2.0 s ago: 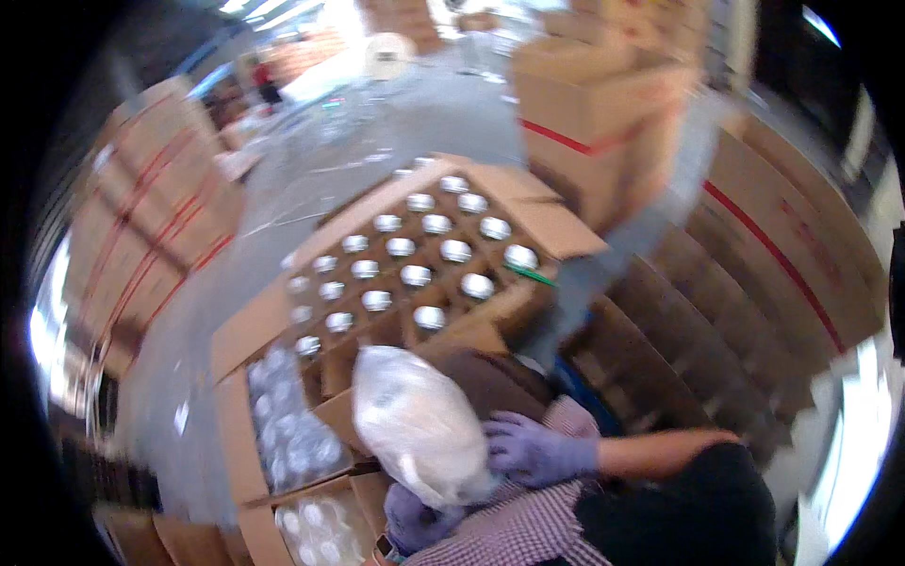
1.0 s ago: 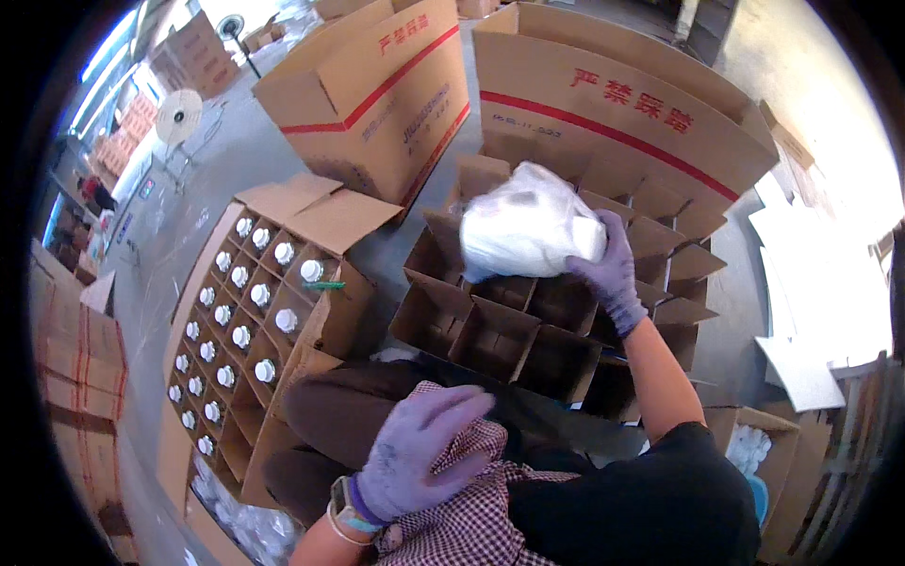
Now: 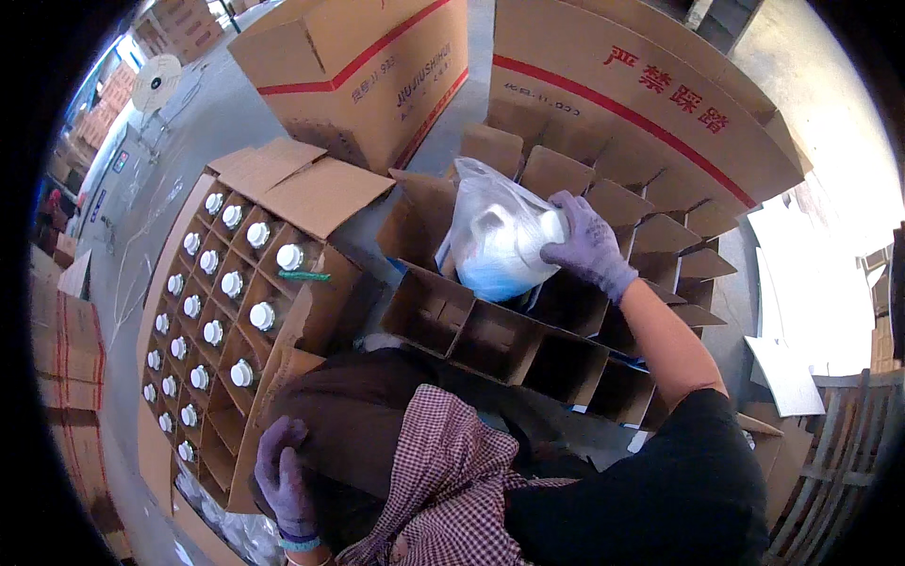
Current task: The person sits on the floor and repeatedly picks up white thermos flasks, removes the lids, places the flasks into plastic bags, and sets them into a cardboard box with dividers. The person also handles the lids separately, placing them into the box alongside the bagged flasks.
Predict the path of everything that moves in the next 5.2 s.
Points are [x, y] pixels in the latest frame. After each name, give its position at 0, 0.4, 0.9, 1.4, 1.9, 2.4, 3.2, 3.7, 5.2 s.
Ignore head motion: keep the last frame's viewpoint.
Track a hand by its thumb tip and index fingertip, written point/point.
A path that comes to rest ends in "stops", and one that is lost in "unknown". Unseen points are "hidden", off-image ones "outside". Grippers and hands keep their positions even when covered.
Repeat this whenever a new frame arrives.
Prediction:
white thermos flask in plastic bag: [506, 243] [508, 260] [516, 252] [566, 167] [613, 112] [579, 184] [587, 160] [558, 168] hidden
left hand: [288, 448]/[285, 421] [276, 436]/[279, 412] [280, 439]/[281, 415] [254, 439]/[256, 413] [215, 450]/[220, 426] [214, 452]/[218, 429] [212, 472]/[217, 450] [208, 499]/[208, 478] outside
right hand: [546, 253]/[555, 206] [583, 143]/[584, 135] [526, 175]/[524, 173] [603, 91]/[605, 89] [692, 20]/[690, 27] [598, 170]/[601, 141] [648, 122]/[638, 114] [565, 105]/[595, 97] [256, 480]/[221, 465]

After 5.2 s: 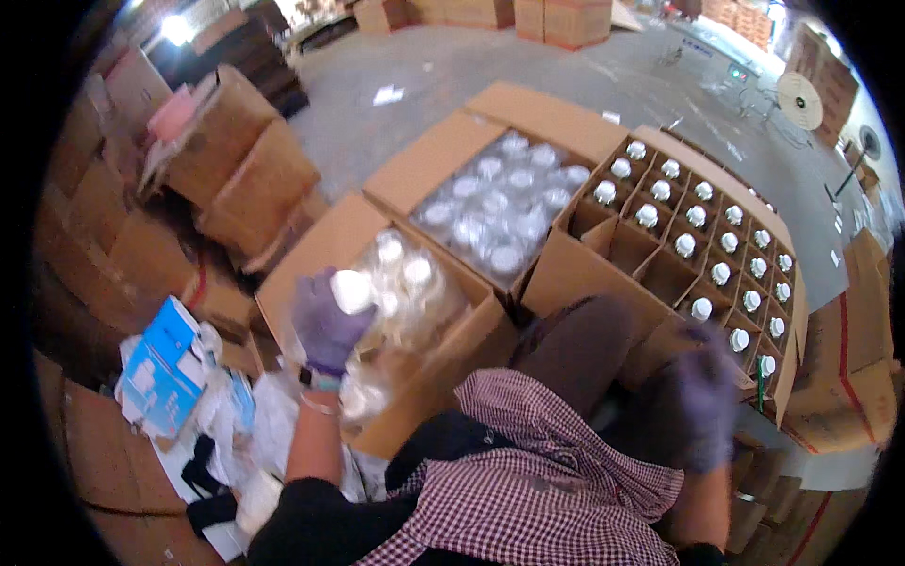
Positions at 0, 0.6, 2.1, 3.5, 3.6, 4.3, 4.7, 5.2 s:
white thermos flask with handle: [365, 314] [679, 342] [635, 310] [763, 410] [768, 421] [777, 427] [661, 404] [653, 360]
white thermos cup lid: [351, 291] [703, 402] [737, 337] stops
white thermos base ring: hidden hidden [544, 233] [629, 193] stops
silver glass thermos liner: [700, 310] [700, 310] [700, 310] [700, 310] [700, 310] [732, 295] [570, 381] [609, 394]
left hand: [369, 304]/[337, 273] [588, 305]/[583, 255] [522, 233]/[575, 236] [730, 192]/[731, 173] [729, 226]/[732, 205] [717, 327]/[746, 261] [561, 414]/[597, 329] [594, 357]/[598, 318]
right hand: [676, 362]/[689, 324] [674, 424]/[724, 390] [673, 394]/[723, 335] [766, 475]/[774, 464] [764, 480]/[772, 470] [801, 495]/[806, 467] [733, 391]/[736, 360] [715, 380]/[721, 360]

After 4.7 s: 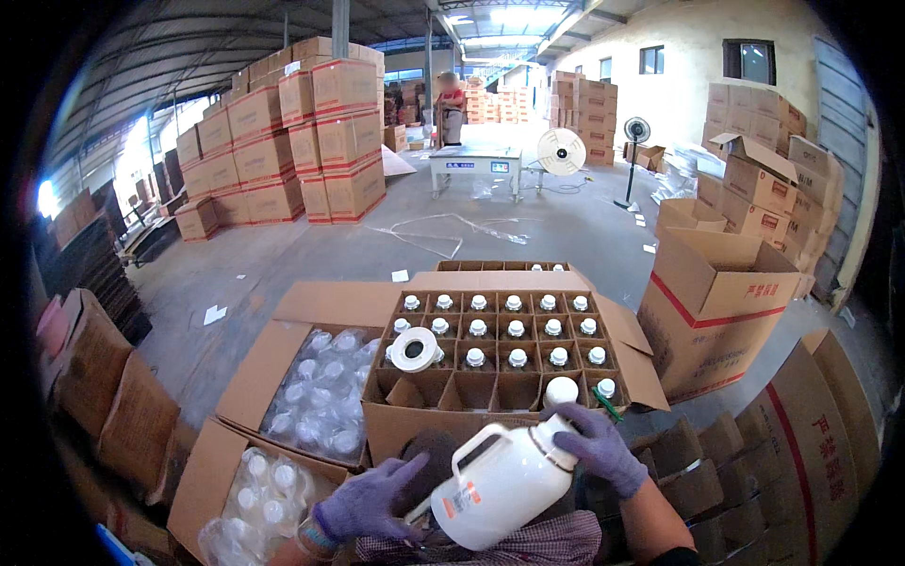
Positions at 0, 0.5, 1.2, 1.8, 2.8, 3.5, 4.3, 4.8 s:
white thermos flask with handle: [506, 484] [483, 459] [448, 487] [442, 494] [425, 491] [446, 436] [482, 491] [482, 491]
white thermos cup lid: [561, 392] [561, 392] [561, 392] [561, 392] [553, 383] [524, 438] hidden hidden
white thermos base ring: [414, 350] [414, 350] [414, 350] [414, 350] [414, 350] [414, 350] [426, 344] [435, 376]
silver glass thermos liner: [421, 507] [441, 501] [481, 488] [479, 496] [491, 503] [487, 493] [482, 481] [482, 481]
left hand: [427, 531]/[420, 464] [427, 483]/[414, 456] [422, 479]/[440, 457] [408, 491]/[430, 470] [361, 483]/[380, 473] [392, 477]/[390, 454] [442, 377]/[421, 333] [432, 395]/[442, 380]
right hand: [552, 440]/[548, 417] [550, 439]/[548, 421] [474, 512]/[503, 438] [459, 529]/[490, 454] [521, 401]/[526, 371] [528, 441]/[513, 418] [469, 402]/[471, 379] [442, 405]/[445, 356]

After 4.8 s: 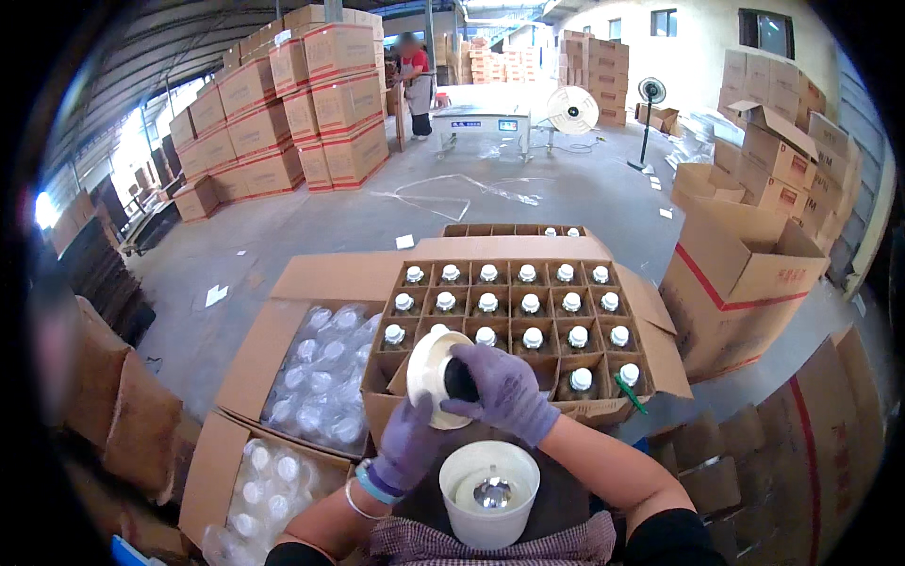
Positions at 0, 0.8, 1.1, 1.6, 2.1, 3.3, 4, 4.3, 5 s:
white thermos flask with handle: [489, 497] [489, 497] [489, 497] [489, 497] [489, 497] [494, 496] [492, 496] [480, 482] [506, 510]
white thermos base ring: [440, 379] [452, 427] [450, 434] [453, 421] [466, 397] [495, 465] [486, 452] [476, 435] [500, 479]
black thermos base plug: [460, 379] [479, 409] [475, 428] [480, 422] hidden [494, 458] [486, 451] [477, 434] hidden
left hand: [437, 398]/[449, 374] [494, 470]/[473, 395] [469, 457]/[480, 415] [466, 439]/[469, 413] [496, 400]/[497, 372] [472, 499]/[486, 465] [502, 507]/[505, 460] [426, 422]/[428, 413] [484, 544]/[482, 488]
right hand: [450, 403]/[453, 346] [468, 430]/[476, 379] [461, 438]/[471, 395] [460, 434]/[476, 386] [488, 406]/[489, 366] [527, 475]/[515, 436] [515, 432]/[482, 434] [519, 437]/[505, 420] [491, 528]/[481, 466]

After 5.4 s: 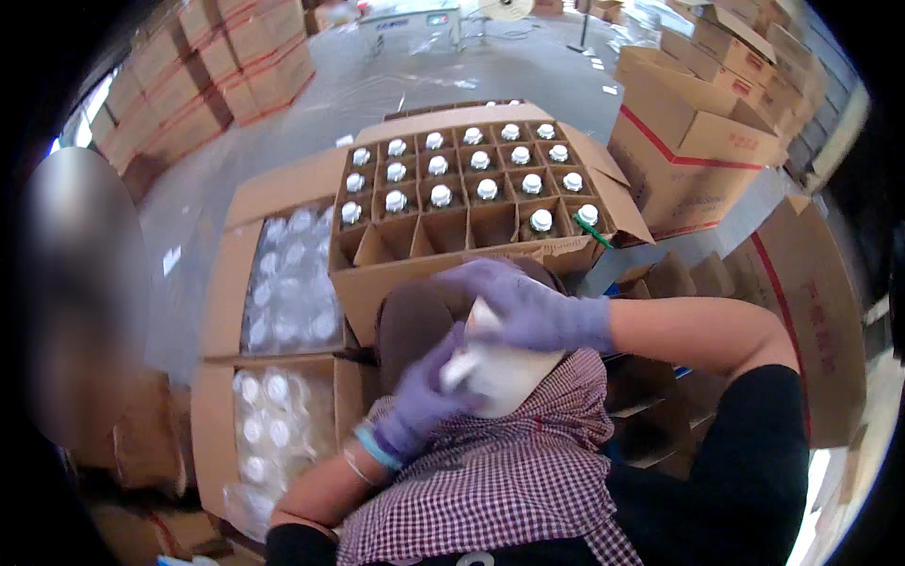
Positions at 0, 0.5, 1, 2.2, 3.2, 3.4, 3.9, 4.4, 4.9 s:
white thermos flask with handle: [506, 365] [489, 392] [489, 329] [507, 394] [466, 325] stops
white thermos base ring: [485, 320] [500, 366] [490, 288] [535, 384] [461, 271] stops
black thermos base plug: hidden hidden [491, 286] [533, 388] [459, 270] stops
green tightening tool: [591, 231] [591, 231] [594, 214] [593, 432] [603, 202] [614, 215] [584, 236] stops
clear plastic bag: hidden hidden hidden hidden [324, 506] [323, 504] [317, 504] [254, 189] [401, 161]
left hand: [486, 399]/[475, 338] [461, 397]/[477, 340] [463, 357]/[449, 318] [470, 380]/[503, 338] [295, 485]/[260, 492] [306, 492]/[282, 496] [332, 514]/[328, 526] [192, 183]/[217, 134] [427, 214]/[404, 188]
right hand: [485, 349]/[452, 316] [513, 416]/[445, 366] [576, 219]/[594, 215] [577, 392]/[564, 391] [608, 205]/[616, 201] [616, 209]/[624, 207] [598, 214]/[606, 196] [408, 318]/[393, 206] [409, 171]/[429, 153]

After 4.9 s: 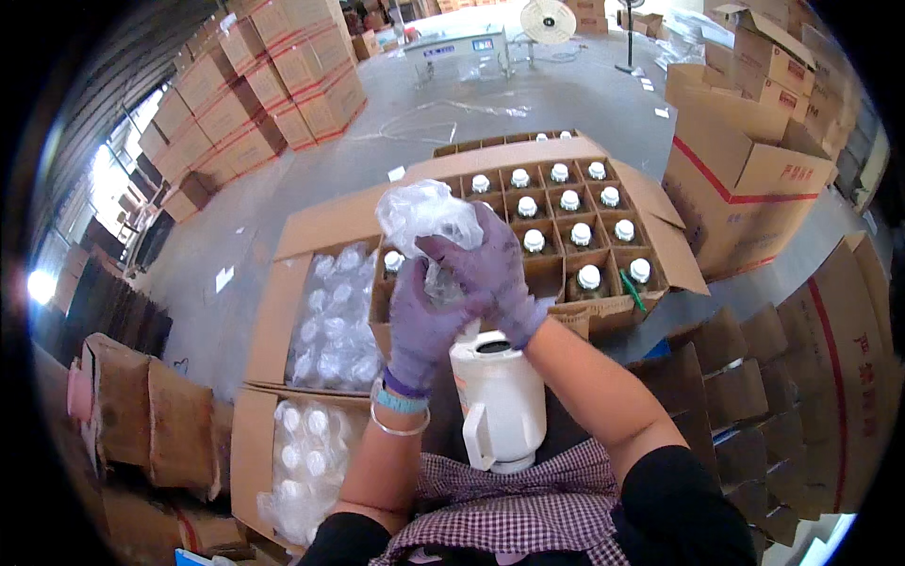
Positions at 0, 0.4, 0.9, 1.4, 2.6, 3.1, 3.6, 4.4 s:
white thermos flask with handle: [499, 400] [499, 400] [508, 360] [827, 421] hidden hidden hidden hidden
clear plastic bag: [428, 229] [467, 320] [498, 355] [806, 406] hidden hidden hidden hidden
clear plastic bag: hidden hidden hidden hidden hidden [326, 457] [287, 463] hidden
left hand: [457, 288]/[434, 257] [437, 353]/[424, 337] [440, 365]/[460, 349] [611, 455]/[634, 429] [320, 414]/[317, 408] [334, 461]/[304, 444] [296, 473]/[289, 470] [326, 464]/[306, 449]
right hand: [436, 244]/[458, 220] [527, 341]/[529, 327] [509, 465]/[533, 408] [809, 472]/[833, 466] [797, 444]/[805, 437] [707, 367]/[713, 345] [644, 354]/[641, 327] [595, 372]/[585, 342]

